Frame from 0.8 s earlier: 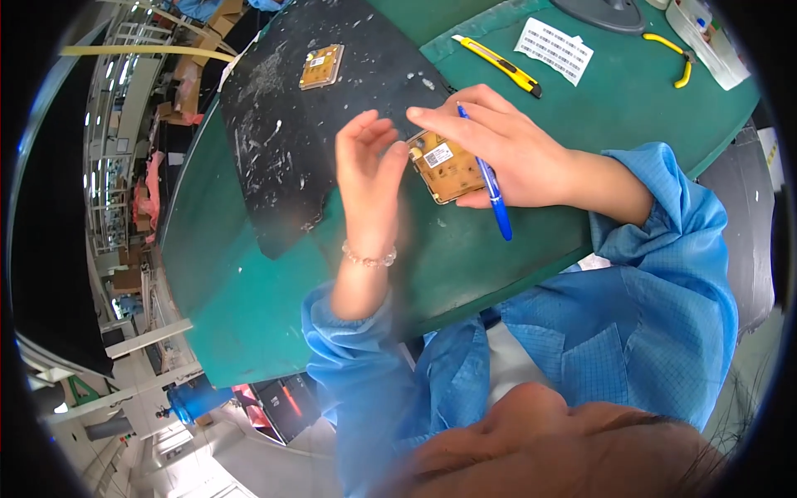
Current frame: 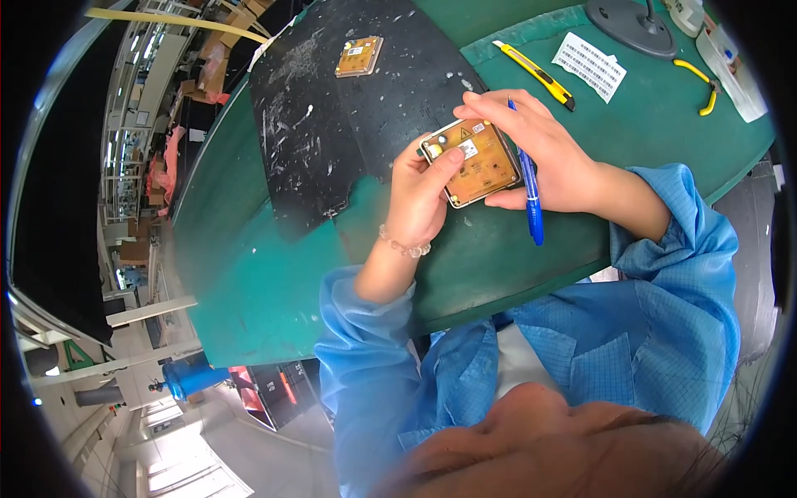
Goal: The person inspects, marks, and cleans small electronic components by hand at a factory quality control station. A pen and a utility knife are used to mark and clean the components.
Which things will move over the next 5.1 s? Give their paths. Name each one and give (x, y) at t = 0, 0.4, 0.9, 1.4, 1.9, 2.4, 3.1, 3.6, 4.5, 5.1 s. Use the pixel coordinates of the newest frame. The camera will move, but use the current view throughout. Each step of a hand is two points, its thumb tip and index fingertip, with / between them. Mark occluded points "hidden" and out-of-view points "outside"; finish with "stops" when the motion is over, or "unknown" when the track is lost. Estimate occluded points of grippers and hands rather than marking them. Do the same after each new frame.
square orange circuit board module: (471, 161) (462, 144) outside outside (472, 133) (443, 205) (448, 212) (453, 215) (350, 132) (376, 107)
blue marker pen: (529, 178) (542, 198) (558, 235) (554, 233) (555, 246) (558, 187) (549, 204) (549, 206) (546, 205) (508, 222)
left hand: (458, 150)/(458, 139) (459, 128)/(460, 121) outside outside (471, 127)/(469, 113) (441, 203)/(434, 189) (449, 210)/(444, 194) (460, 224)/(452, 191) (340, 132)/(336, 112) (359, 110)/(357, 96)
right hand: (498, 192)/(467, 102) (497, 204)/(482, 147) (505, 213)/(492, 216) (507, 205)/(497, 209) (519, 211)/(506, 218) (518, 155)/(508, 162) (512, 184)/(503, 186) (508, 189)/(505, 185) (514, 183)/(504, 189) (479, 211)/(475, 207)

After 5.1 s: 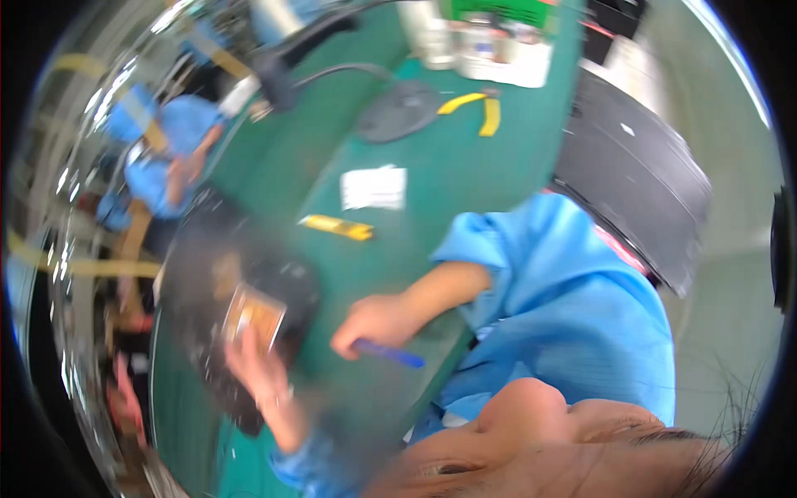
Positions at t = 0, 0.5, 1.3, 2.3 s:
square orange circuit board module: (254, 319) (277, 346) (287, 333) (290, 333)
blue marker pen: (387, 352) (394, 354) (421, 331) (420, 333)
left hand: (244, 328)/(238, 316) (274, 347)/(263, 338) (289, 336)/(277, 331) (292, 336)/(282, 334)
right hand: (361, 358)/(357, 357) (371, 353)/(366, 357) (386, 333)/(382, 344) (384, 335)/(382, 345)

